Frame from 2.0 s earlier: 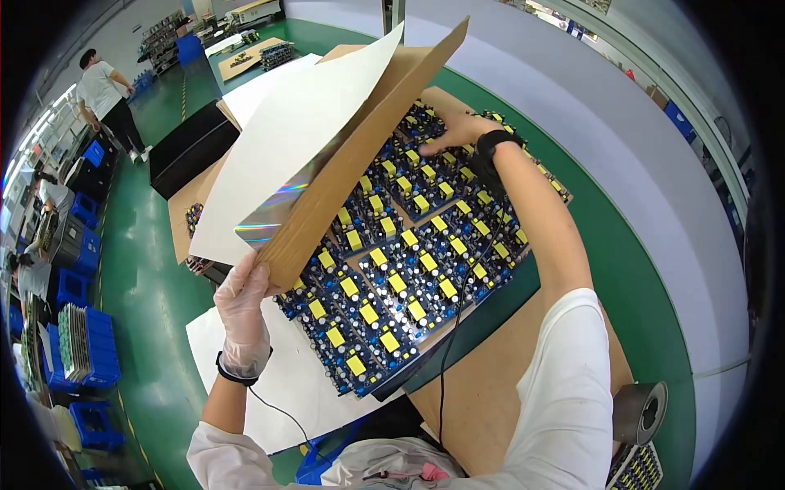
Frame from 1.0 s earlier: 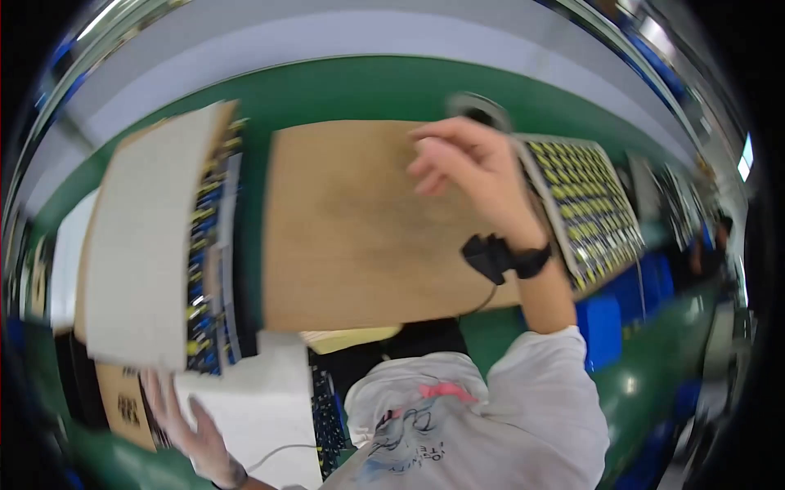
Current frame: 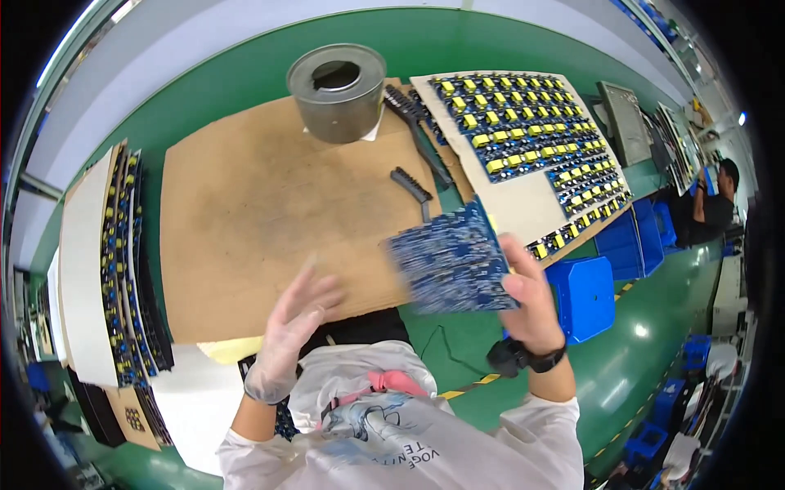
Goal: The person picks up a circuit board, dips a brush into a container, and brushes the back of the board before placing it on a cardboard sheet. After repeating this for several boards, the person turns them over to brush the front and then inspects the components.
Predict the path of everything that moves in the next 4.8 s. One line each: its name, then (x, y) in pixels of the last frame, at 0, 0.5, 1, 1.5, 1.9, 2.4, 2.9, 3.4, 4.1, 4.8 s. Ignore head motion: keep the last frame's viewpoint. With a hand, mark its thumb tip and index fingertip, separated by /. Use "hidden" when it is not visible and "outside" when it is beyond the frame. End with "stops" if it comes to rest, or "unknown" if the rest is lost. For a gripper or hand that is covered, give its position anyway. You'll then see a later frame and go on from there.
black cleaning brush: (418, 196) (398, 183) (356, 65) (361, 77) (239, 279) (299, 195) (270, 268) (273, 304) (301, 205) (261, 243)
blue circuit board panel: (451, 260) (262, 272) (261, 262) (264, 251) (268, 250) (274, 246) (279, 242) (283, 242) (287, 235) (290, 231)
left hand: (316, 304)/(319, 271) (237, 279)/(262, 259) (242, 288)/(257, 266) (251, 285)/(257, 256) (258, 286)/(257, 255) (263, 286)/(262, 253) (247, 277)/(262, 252) (242, 282)/(260, 253) (248, 281)/(261, 255) (268, 282)/(261, 253)
right hand: (492, 287)/(489, 250) (439, 216)/(449, 200) (361, 58)/(371, 58) (391, 82)/(394, 78) (316, 272)/(286, 260) (348, 202)/(333, 190) (358, 258)/(327, 248) (367, 268)/(328, 258) (363, 250)/(327, 231) (310, 243)/(293, 234)

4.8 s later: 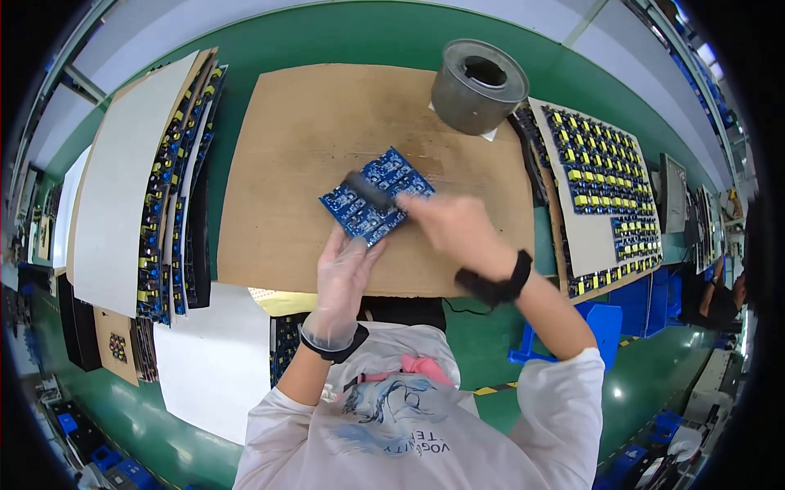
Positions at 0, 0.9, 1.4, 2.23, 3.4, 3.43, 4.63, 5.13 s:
black cleaning brush: (383, 200) (566, 179) (534, 181) (509, 76) (413, 166) (395, 193) (385, 203) (408, 249)
blue circuit board panel: (377, 197) (300, 167) stops
blue circuit board panel: (592, 196) (592, 197) (457, 225) (391, 219) (365, 206) (369, 206) (389, 202) (387, 202)
left hand: (364, 242)/(357, 210) (375, 247)/(368, 214) (403, 245)/(411, 220) (365, 242)/(374, 218) (366, 249)/(368, 213) (367, 248)/(368, 213) (371, 236)/(373, 210) (343, 230)/(369, 208)
right hand: (422, 215)/(407, 201) (570, 207)/(583, 198) (527, 219)/(517, 227) (529, 84)/(529, 80) (467, 206)/(446, 186) (458, 221)/(435, 204) (450, 218)/(427, 197) (500, 231)/(485, 205)

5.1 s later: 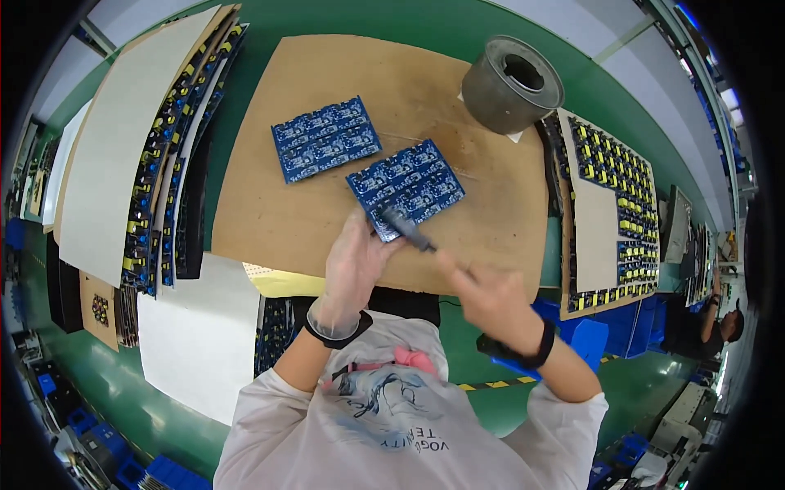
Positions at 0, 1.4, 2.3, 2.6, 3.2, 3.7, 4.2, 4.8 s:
black cleaning brush: (417, 239) (611, 210) (631, 249) (616, 211) (536, 91) (523, 75) (555, 85) (382, 224)
blue circuit board panel: (406, 189) (354, 151) (316, 142) stops
blue circuit board panel: (629, 262) hidden (636, 237) (596, 222) (383, 213) (396, 225) (387, 215) (388, 206)
left hand: (357, 212)/(386, 193) (313, 189)/(320, 167) (323, 227)/(325, 200) (354, 235)/(369, 211) (363, 230)/(374, 198) (328, 215)/(363, 205) (316, 203)/(354, 187) (357, 232)/(360, 203)
right hand: (514, 234)/(503, 206) (608, 222)/(614, 218) (627, 256)/(637, 256) (620, 244)/(635, 214) (549, 130)/(547, 140) (543, 86)/(540, 75) (570, 111)/(569, 96) (437, 258)/(408, 235)

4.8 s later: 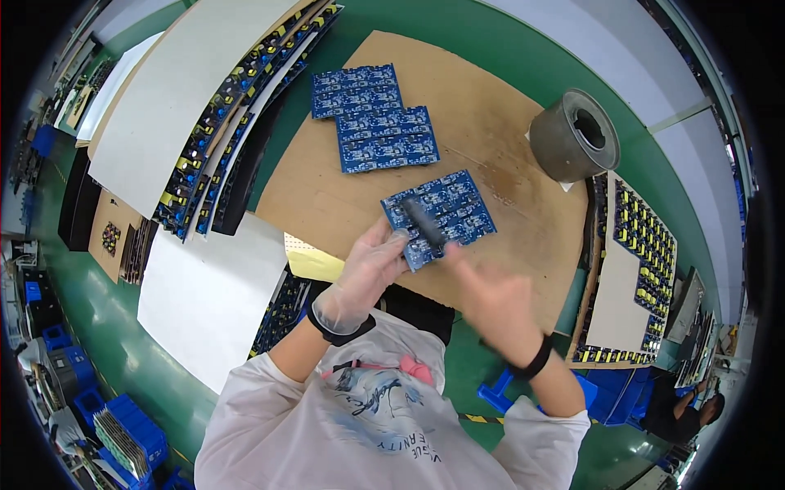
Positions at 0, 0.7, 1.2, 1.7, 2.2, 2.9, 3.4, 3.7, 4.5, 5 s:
black cleaning brush: (432, 233) (498, 183) (483, 201) (450, 257) (440, 277) (523, 215) (517, 184) (454, 178) (666, 308) (634, 264)
blue circuit board panel: (439, 218) (443, 208) (440, 206) (442, 207) (440, 206) (437, 201) (440, 198) (426, 200) (404, 159) (404, 159)
left hand: (406, 234)/(412, 208) (413, 238)/(415, 202) (404, 229)/(415, 202) (402, 226)/(413, 204) (405, 232)/(410, 208) (402, 229)/(406, 206) (405, 228)/(409, 207) (406, 239)/(407, 214) (340, 171)/(340, 140) (377, 232)/(380, 203)
right hand: (474, 279)/(454, 250) (502, 246)/(486, 218) (515, 252)/(501, 220) (512, 293)/(500, 259) (501, 309)/(481, 281) (521, 292)/(507, 257) (513, 253)/(504, 220) (491, 224)/(478, 202) (643, 316)/(644, 330) (628, 292)/(637, 290)

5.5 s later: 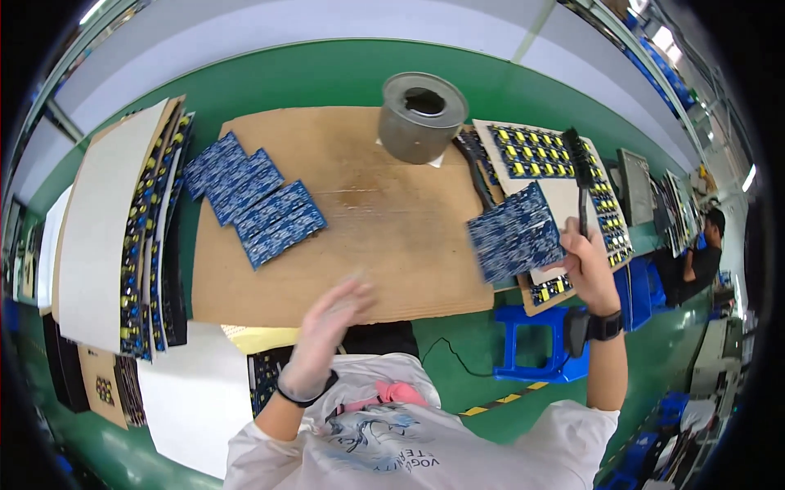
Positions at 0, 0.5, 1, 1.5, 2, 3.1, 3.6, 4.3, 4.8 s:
black cleaning brush: (581, 184) (438, 96) (442, 97) (450, 106) (407, 201) (434, 227) (435, 232) (389, 270) (403, 190)
blue circuit board panel: (516, 234) (335, 275) (342, 273) (353, 253) (352, 252) (351, 253) (359, 230) (369, 201) (369, 201)
left hand: (349, 305)/(357, 281) (296, 279)/(322, 258) (318, 296)/(334, 269) (337, 281)/(346, 250) (345, 289)/(345, 254) (309, 277)/(339, 254) unknown
right hand: (559, 241)/(559, 243) (465, 101)/(478, 107) (461, 101)/(468, 97) (467, 137)/(461, 121) (428, 241)/(402, 217) (467, 262)/(447, 239) (456, 281)/(433, 259) (440, 288)/(418, 271) (430, 213)/(416, 201)

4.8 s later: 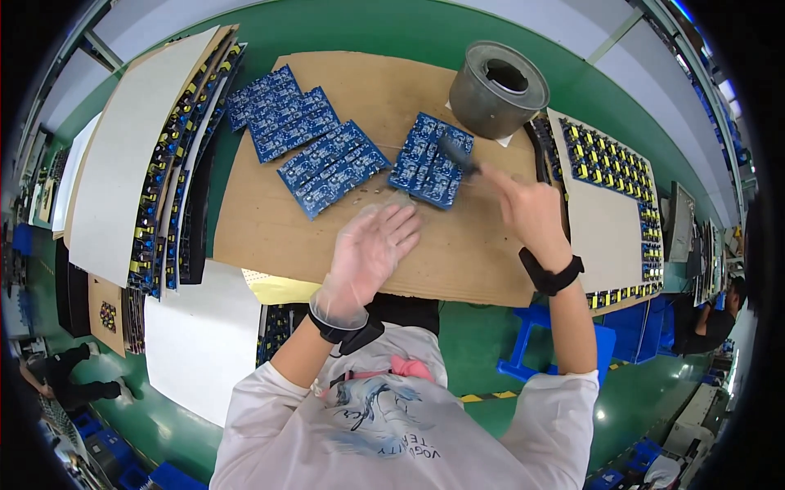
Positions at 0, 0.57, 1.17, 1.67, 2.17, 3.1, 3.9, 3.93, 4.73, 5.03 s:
black cleaning brush: (464, 159) (463, 173) (431, 202) (520, 174) (649, 242) (530, 195) (525, 74) (528, 75) (463, 262) (453, 253)
blue circuit board panel: (432, 159) (426, 184) (416, 194) (397, 197) (387, 199) stops
blue circuit board panel: (653, 262) (653, 262) (653, 262) (653, 262) (655, 279) (468, 259) (454, 254) (455, 254) (473, 240) (474, 237)
left hand: (372, 209)/(398, 204) (390, 194)/(402, 184) (382, 201)/(375, 194) (349, 201)/(342, 192) (319, 225)/(306, 201) (424, 269)/(428, 240) (421, 259)/(431, 241) (420, 259)/(431, 241) (442, 260)/(450, 232) (443, 259)/(452, 231)
right hand: (488, 190)/(476, 173) (491, 188)/(483, 172) (489, 228)/(471, 200) (549, 205)/(547, 191) (640, 263)/(648, 267) (535, 238)/(532, 256) (545, 96)/(535, 83) (548, 100)/(539, 84) (513, 297)/(502, 275) (497, 303)/(480, 276)

